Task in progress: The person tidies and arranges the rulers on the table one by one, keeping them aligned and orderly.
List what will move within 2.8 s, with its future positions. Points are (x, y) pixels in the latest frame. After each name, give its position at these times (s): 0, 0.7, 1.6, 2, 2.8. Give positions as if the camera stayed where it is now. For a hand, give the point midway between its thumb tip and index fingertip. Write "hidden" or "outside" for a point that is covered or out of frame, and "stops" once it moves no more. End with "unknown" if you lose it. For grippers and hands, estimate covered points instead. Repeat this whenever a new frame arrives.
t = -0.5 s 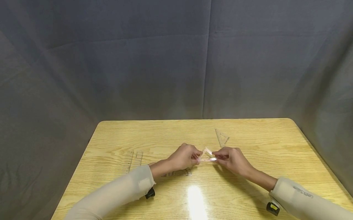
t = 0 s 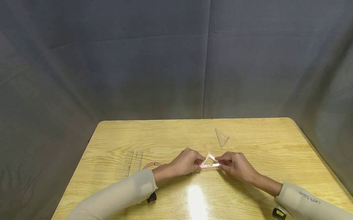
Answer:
pink transparent set square: (210, 163) (210, 168) stops
left hand: (203, 161) (203, 166) (201, 167) (201, 167) (200, 149)
right hand: (216, 160) (216, 166) (215, 168) (215, 168) (219, 156)

